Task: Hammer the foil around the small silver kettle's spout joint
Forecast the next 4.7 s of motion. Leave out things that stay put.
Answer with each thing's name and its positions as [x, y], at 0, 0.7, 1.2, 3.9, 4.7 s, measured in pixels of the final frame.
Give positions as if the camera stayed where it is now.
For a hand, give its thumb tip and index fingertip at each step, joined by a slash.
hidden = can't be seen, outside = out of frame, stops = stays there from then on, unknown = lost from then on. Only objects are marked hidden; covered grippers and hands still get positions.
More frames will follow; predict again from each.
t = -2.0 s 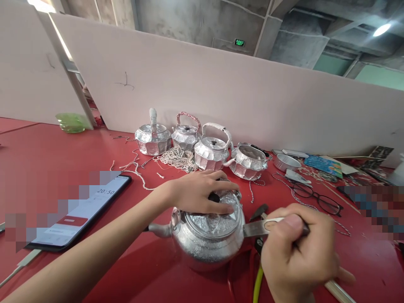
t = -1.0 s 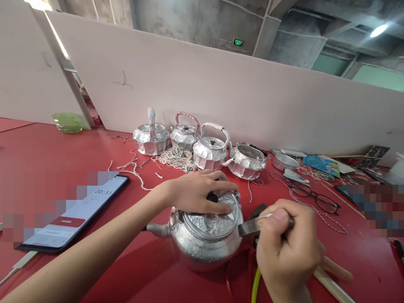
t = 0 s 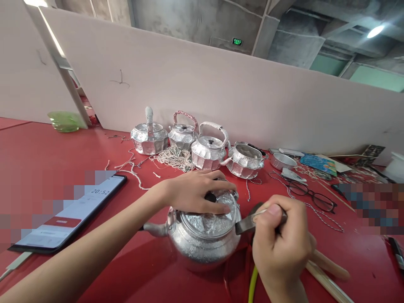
flat-peen hammer with steel head and wooden handle: [263, 218] [275, 217] [266, 216] [256, 256] [246, 249]
right hand: [271, 206]/[267, 201] [277, 204]/[273, 202] [273, 201]/[269, 202] [263, 239]/[248, 251] [254, 239]/[243, 249]

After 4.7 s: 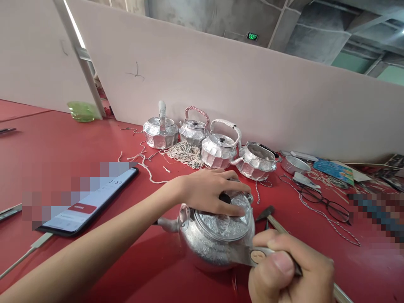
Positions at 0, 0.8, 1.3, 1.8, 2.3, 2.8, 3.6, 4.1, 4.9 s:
round silver kettle with foil-covered lid: [217, 231] [217, 233] [222, 234] [220, 241] [216, 232] [213, 227] stops
flat-peen hammer with steel head and wooden handle: [265, 258] [263, 254] [282, 254] [287, 244] [291, 242] [287, 273] [272, 269] [263, 264] [262, 262]
left hand: [245, 216]/[251, 196] [247, 217]/[251, 197] [250, 214]/[251, 194] [248, 230]/[265, 204] [250, 206]/[238, 180] [242, 198]/[240, 184] [243, 199]/[238, 186] stops
right hand: [275, 249]/[261, 257] [273, 246]/[261, 244] [298, 243]/[284, 234] [294, 223]/[288, 220] [276, 223]/[277, 228] [272, 245]/[276, 257] [270, 243]/[260, 257] [262, 244]/[260, 262] [270, 238]/[268, 253]

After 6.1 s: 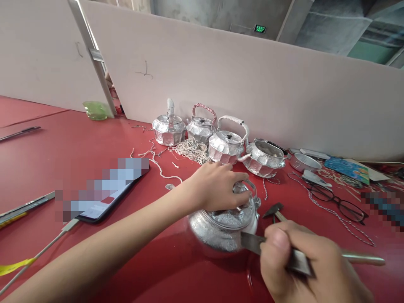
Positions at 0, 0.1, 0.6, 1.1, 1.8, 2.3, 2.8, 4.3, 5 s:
flat-peen hammer with steel head and wooden handle: [278, 251] [277, 245] [284, 247] [287, 255] [284, 254] [289, 255] [288, 248] [298, 240] [296, 236]
right hand: [267, 223]/[268, 233] [266, 221]/[268, 231] [276, 226]/[278, 238] [274, 231]/[275, 242] [284, 233]/[277, 254] [283, 227]/[275, 242] [286, 222]/[286, 235] [288, 212]/[295, 231] [289, 211]/[296, 232]

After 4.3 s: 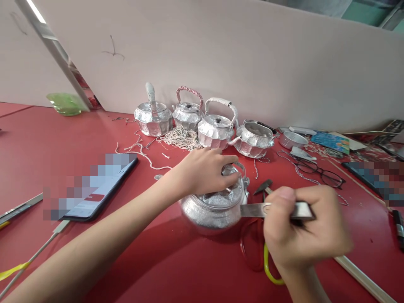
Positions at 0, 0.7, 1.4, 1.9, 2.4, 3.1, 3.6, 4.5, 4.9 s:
flat-peen hammer with steel head and wooden handle: [281, 210] [279, 208] [285, 217] [268, 208] [269, 208] [283, 215] [282, 212] [266, 211] [279, 214]
left hand: [239, 173]/[238, 164] [240, 174]/[238, 161] [244, 181]/[244, 168] stops
right hand: [272, 187]/[278, 204] [273, 187]/[280, 204] [282, 190]/[285, 204] [257, 191]/[265, 210] [264, 192]/[272, 210] [267, 186]/[272, 200] [262, 187]/[268, 203] [257, 193]/[266, 215] [262, 189]/[269, 212]

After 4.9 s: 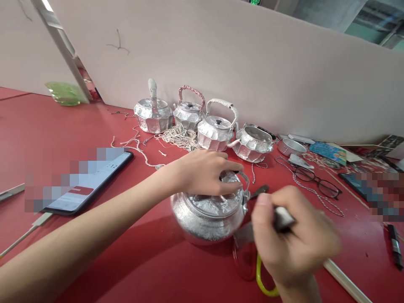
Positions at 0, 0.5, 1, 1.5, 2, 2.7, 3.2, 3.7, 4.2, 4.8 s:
flat-peen hammer with steel head and wooden handle: [275, 221] [271, 219] [273, 218] [278, 221] [274, 219] [263, 212] [263, 212] [262, 209] [263, 210] [260, 213]

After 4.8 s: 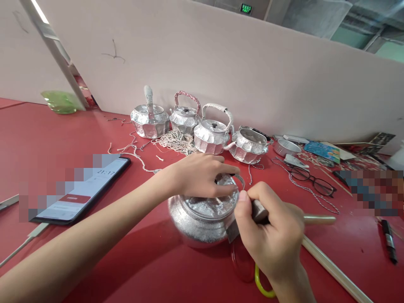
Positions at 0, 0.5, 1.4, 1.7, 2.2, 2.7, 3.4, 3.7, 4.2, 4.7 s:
flat-peen hammer with steel head and wooden handle: [256, 212] [250, 210] [258, 216] [247, 209] [268, 212] [264, 208] [294, 211] [282, 197] [268, 180] [242, 185]
left hand: [235, 189]/[240, 175] [235, 189]/[240, 175] [234, 190]/[240, 176] [234, 191]/[240, 176] [237, 190]/[241, 178] [237, 191]/[241, 178] [236, 195]/[242, 181] [234, 200]/[244, 179] [230, 185]/[232, 178] [214, 241]/[227, 179]
right hand: [245, 195]/[253, 215] [237, 194]/[245, 215] [233, 194]/[238, 213] [239, 193]/[244, 213] [248, 188]/[252, 208] [244, 189]/[250, 209] [290, 182]/[283, 198] unknown

